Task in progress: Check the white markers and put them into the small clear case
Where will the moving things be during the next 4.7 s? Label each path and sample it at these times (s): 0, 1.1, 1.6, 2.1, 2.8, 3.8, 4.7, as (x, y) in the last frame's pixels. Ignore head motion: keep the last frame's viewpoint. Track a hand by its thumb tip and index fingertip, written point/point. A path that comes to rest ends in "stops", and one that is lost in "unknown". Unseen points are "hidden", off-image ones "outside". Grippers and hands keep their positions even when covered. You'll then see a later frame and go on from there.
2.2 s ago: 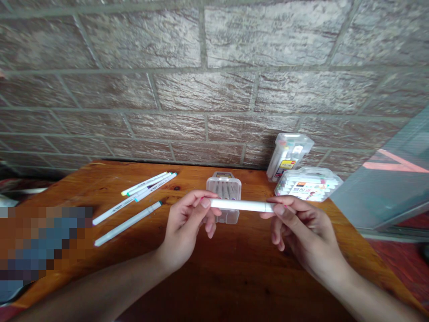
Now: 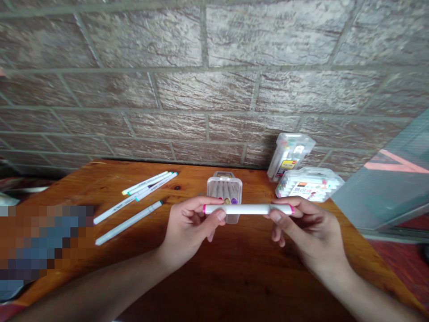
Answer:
left hand: (225, 210)/(225, 205) (225, 211)/(223, 209) (220, 207)/(222, 203) (214, 203)/(222, 199) (205, 198)/(219, 192) (207, 198)/(220, 193) (226, 212)/(224, 208)
right hand: (270, 213)/(272, 208) (266, 213)/(269, 214) (269, 212)/(269, 210) (277, 209)/(271, 206) (285, 206)/(272, 200) (289, 200)/(272, 198) (269, 213)/(271, 209)

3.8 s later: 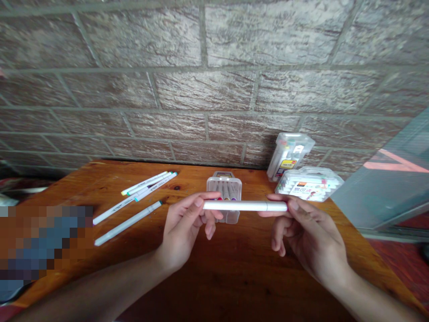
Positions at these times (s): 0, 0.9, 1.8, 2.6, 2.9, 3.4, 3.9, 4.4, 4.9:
white marker with pink ends: (245, 206) (247, 212) (245, 215) (246, 211) (244, 207) (243, 204) stops
left hand: (206, 198)/(219, 193) (225, 212)/(223, 208) (223, 215)/(222, 209) (217, 206)/(219, 204) (215, 205)/(216, 203) (206, 199)/(216, 195) stops
right hand: (288, 200)/(271, 198) (269, 212)/(271, 209) (265, 218)/(268, 211) (270, 211)/(269, 207) (274, 207)/(270, 203) (281, 203)/(272, 199) (285, 201)/(273, 199) (285, 200)/(274, 202) (287, 200)/(274, 208)

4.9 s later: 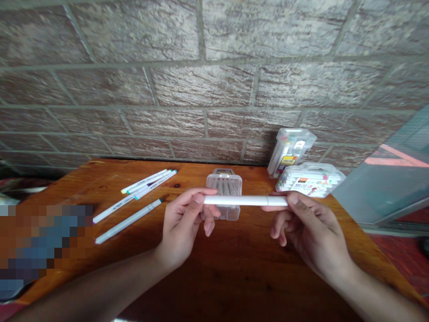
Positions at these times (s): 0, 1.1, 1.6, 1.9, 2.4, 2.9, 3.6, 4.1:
white marker with pink ends: (245, 200) (249, 210) (248, 210) (247, 209) (246, 206) stops
left hand: (204, 195)/(215, 192) (229, 212)/(226, 210) (228, 212)/(225, 209) (224, 208)/(225, 204) (220, 200)/(225, 199) (210, 196)/(222, 195) (208, 196)/(221, 195) (205, 196)/(220, 194)
right hand: (288, 196)/(275, 204) (264, 213)/(270, 210) (266, 211)/(267, 207) (269, 208)/(266, 207) (274, 205)/(268, 202) (282, 201)/(268, 197) (284, 199)/(268, 195) (286, 199)/(269, 194)

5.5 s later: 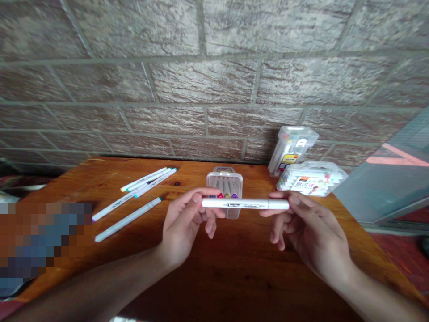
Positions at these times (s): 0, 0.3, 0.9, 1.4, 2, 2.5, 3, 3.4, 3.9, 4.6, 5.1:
white marker with pink ends: (246, 204) (247, 204) (247, 208) (247, 214) (246, 208) (245, 205) (244, 203) stops
left hand: (201, 194)/(219, 192) (206, 196)/(222, 194) (226, 206)/(226, 202) (233, 213)/(226, 211) (224, 203)/(225, 201) (212, 194)/(223, 196) (206, 193)/(221, 194) (202, 193)/(219, 193) (198, 194)/(218, 191) (200, 194)/(219, 192) (206, 193)/(220, 192)
right hand: (289, 196)/(272, 194) (289, 197)/(272, 194) (269, 208)/(267, 204) (260, 217)/(268, 216) (268, 209)/(266, 215) (277, 203)/(273, 204) (284, 198)/(271, 196) (286, 197)/(271, 193) (284, 195)/(271, 193) (284, 196)/(272, 194) (287, 193)/(271, 195)

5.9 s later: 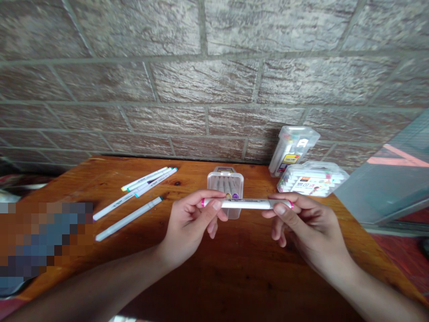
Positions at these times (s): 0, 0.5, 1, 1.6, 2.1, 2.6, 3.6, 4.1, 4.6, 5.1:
left hand: (222, 200)/(225, 197) (232, 212)/(227, 207) (233, 215)/(227, 208) (219, 203)/(224, 198) (205, 196)/(222, 194) stops
right hand: (274, 204)/(270, 199) (266, 212)/(270, 207) (265, 214)/(272, 208) (269, 210)/(270, 204) (287, 202)/(272, 197) (289, 203)/(274, 198) (286, 204)/(272, 201) stops

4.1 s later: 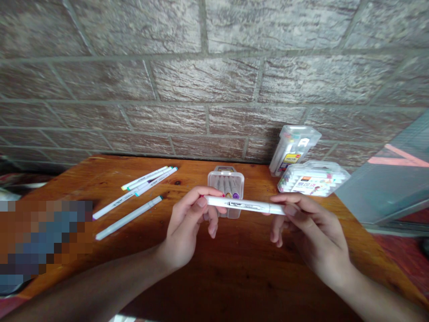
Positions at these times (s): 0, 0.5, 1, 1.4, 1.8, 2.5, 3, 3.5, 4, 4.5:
white marker with pink ends: (245, 205) (245, 206) (246, 206) (245, 206) (245, 206) (246, 206) (247, 210) (247, 210) (246, 212) (243, 215)
left hand: (207, 197)/(221, 196) (207, 197)/(221, 196) (206, 197)/(222, 196) (206, 196)/(222, 196) (206, 197)/(222, 195) (212, 198)/(222, 196) (226, 209)/(221, 208) (226, 208)/(220, 207) (222, 207)/(220, 205) (228, 215)/(226, 207)
right hand: (286, 203)/(272, 201) (286, 204)/(271, 201) (286, 206)/(273, 201) (285, 205)/(272, 201) (286, 206)/(271, 201) (282, 208)/(271, 202) (270, 213)/(269, 207) (267, 215)/(268, 207) (261, 221)/(262, 208) (257, 226)/(256, 214)

